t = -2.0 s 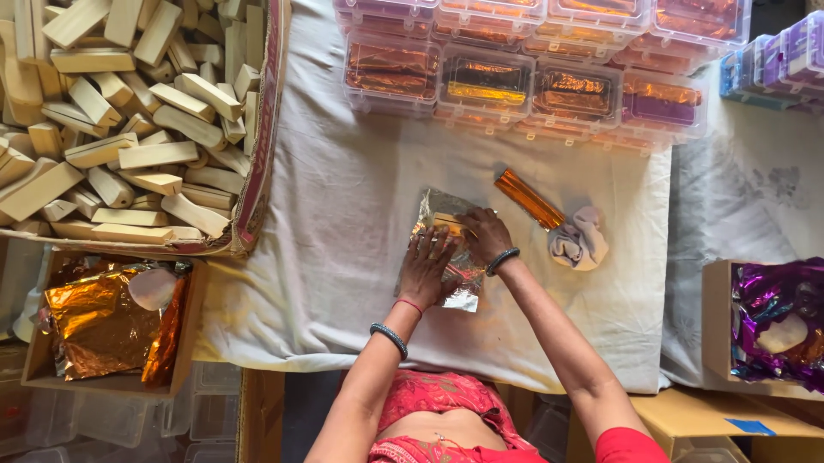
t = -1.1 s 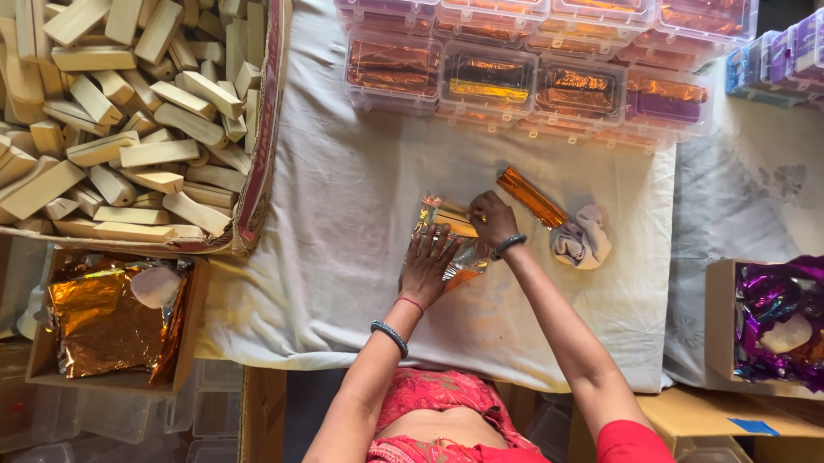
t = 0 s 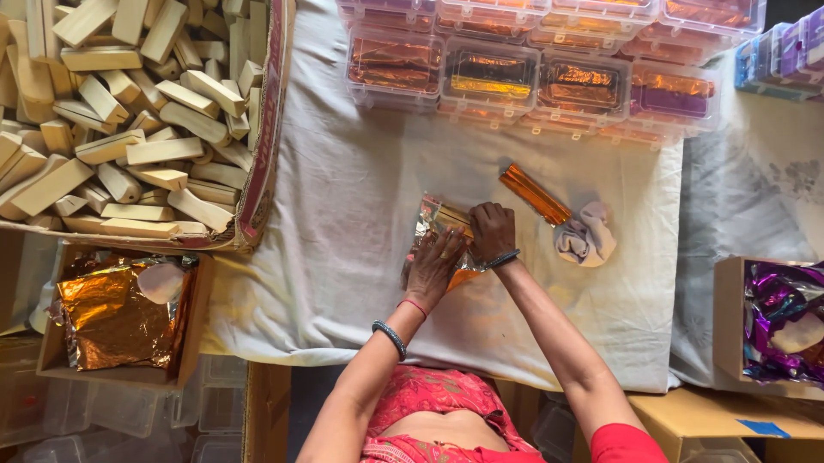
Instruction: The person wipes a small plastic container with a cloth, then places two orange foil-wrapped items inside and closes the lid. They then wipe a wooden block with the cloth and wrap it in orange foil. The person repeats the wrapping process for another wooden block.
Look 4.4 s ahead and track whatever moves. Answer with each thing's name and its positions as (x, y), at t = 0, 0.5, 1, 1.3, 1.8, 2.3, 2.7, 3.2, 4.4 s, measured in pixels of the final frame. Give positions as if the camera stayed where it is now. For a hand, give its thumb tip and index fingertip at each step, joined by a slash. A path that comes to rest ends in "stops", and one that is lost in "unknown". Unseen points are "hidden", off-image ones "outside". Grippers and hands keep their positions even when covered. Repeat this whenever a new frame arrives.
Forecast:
left hand: (452, 262)/(469, 237) (464, 275)/(459, 229) (456, 268)/(458, 229) (461, 275)/(451, 230) (462, 273)/(451, 229) (462, 283)/(462, 258) (429, 227)/(425, 213) (445, 210)/(447, 218) (458, 313)/(465, 286)
right hand: (471, 217)/(472, 215) (472, 229)/(472, 217) (466, 246)/(465, 231) (487, 254)/(482, 241) (468, 231)/(471, 220) (469, 225)/(472, 217) (467, 230)/(472, 216) (466, 233)/(472, 220) (462, 239)/(463, 225)

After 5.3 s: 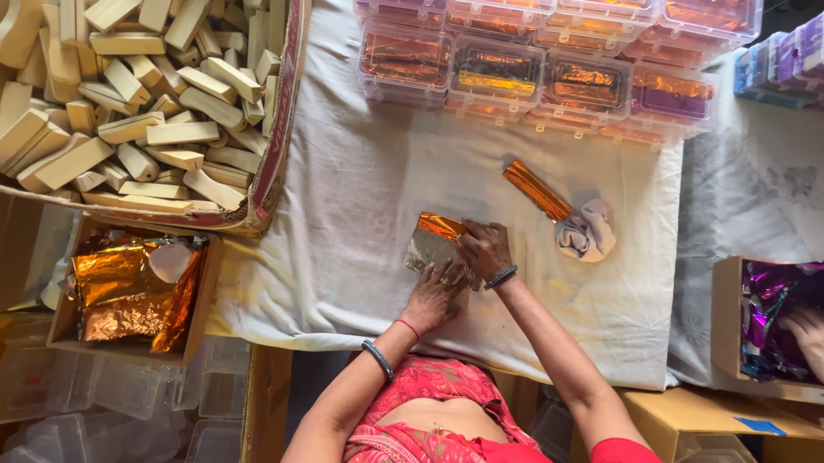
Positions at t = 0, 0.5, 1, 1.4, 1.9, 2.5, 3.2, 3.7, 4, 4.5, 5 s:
orange and silver foil sheet: (442, 244) (445, 241) (442, 243) (447, 242) (442, 241) (442, 243) (461, 205) (473, 198) (472, 207) stops
left hand: (457, 312)/(470, 275) (461, 314)/(471, 276) (460, 314)/(470, 276) (461, 315)/(470, 277) (461, 314)/(471, 278) (456, 309)/(468, 278) (454, 254)/(457, 232) (455, 200)/(459, 192) (451, 204)/(456, 201) (446, 215)/(450, 207) (446, 281)/(449, 254)
right hand: (458, 245)/(461, 241) (461, 240)/(461, 217) (459, 239)/(457, 225) (461, 240)/(463, 216) (460, 242)/(462, 230) (469, 256)/(459, 245) (481, 209)/(481, 199) (481, 211)/(481, 203) (483, 211)/(485, 203) (480, 227)/(482, 217) (485, 228)/(487, 215)

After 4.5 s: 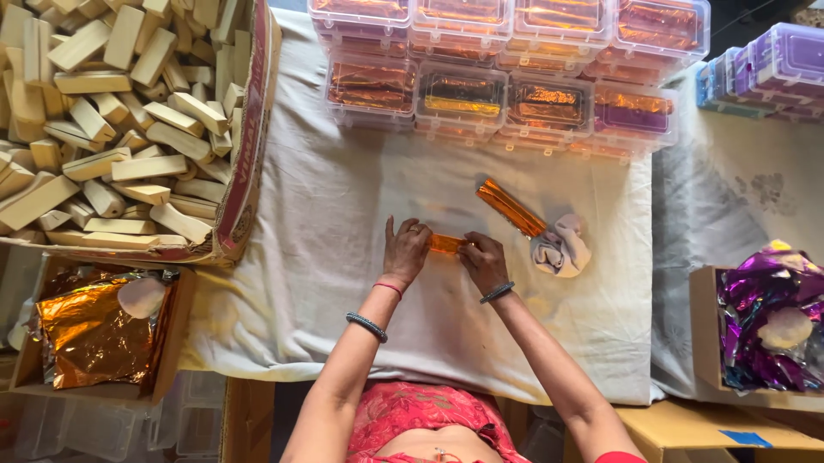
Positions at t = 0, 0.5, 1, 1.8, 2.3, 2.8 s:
orange and silver foil sheet: (445, 244) (445, 240) (497, 209) (501, 219) stops
left hand: (426, 244)/(430, 237) (429, 312)/(431, 284) (426, 334)/(429, 308) (418, 339)/(418, 311) (185, 410)/(163, 412) outside/(102, 452)
right hand: (460, 255)/(461, 246) (466, 255)/(467, 242) (506, 230)/(516, 214) (510, 265)/(512, 247) unknown

